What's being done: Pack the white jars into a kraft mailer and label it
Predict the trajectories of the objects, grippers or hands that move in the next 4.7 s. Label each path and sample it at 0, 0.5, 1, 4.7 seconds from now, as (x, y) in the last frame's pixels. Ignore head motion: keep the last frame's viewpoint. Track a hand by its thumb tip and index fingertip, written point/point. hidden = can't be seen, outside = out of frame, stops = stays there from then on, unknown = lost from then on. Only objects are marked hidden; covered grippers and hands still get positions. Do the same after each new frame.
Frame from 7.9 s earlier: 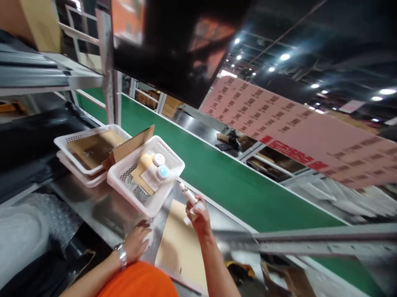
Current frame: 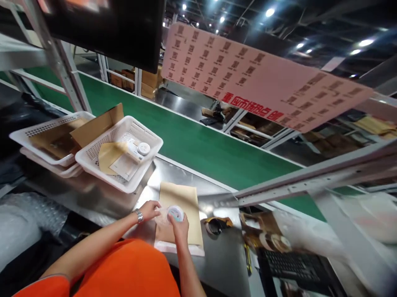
white jar with blue lid: (176, 214) hidden hidden (168, 216)
white jar with white lid: (143, 149) (143, 149) (143, 149) (183, 214)
left hand: (160, 213)/(160, 210) (171, 210)/(170, 214) (169, 212)/(168, 209) (162, 221)/(166, 211)
right hand: (171, 213)/(175, 213) (169, 223)/(167, 216) (162, 214)/(160, 214) (180, 215)/(185, 216)

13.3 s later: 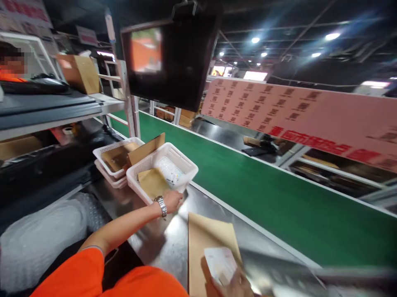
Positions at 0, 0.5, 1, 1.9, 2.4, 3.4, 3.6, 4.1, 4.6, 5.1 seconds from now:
flat white packet: hidden hidden (247, 285) (247, 285) (247, 285) (230, 254) (230, 255) (230, 250) (237, 263) (234, 273)
small kraft envelope: (153, 182) (168, 196) (193, 221) (205, 259) (196, 253) (192, 222) (193, 222) (191, 222) (195, 234) (193, 243)

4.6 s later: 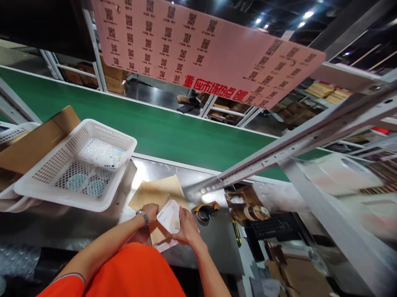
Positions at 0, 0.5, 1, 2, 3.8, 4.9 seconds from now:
flat white packet: (171, 217) (167, 231) (162, 239) hidden hidden hidden
small kraft envelope: (148, 199) (149, 206) (152, 208) (147, 231) (198, 267) hidden
left hand: (159, 216)/(157, 215) (155, 216)/(156, 219) (157, 216)/(157, 217) (143, 242)/(143, 240) (177, 266)/(188, 235) (170, 223)/(177, 209)
right hand: (175, 235)/(179, 207) (174, 234)/(174, 218) (163, 231)/(166, 217) (160, 257)/(161, 241) (201, 273)/(198, 268) unknown

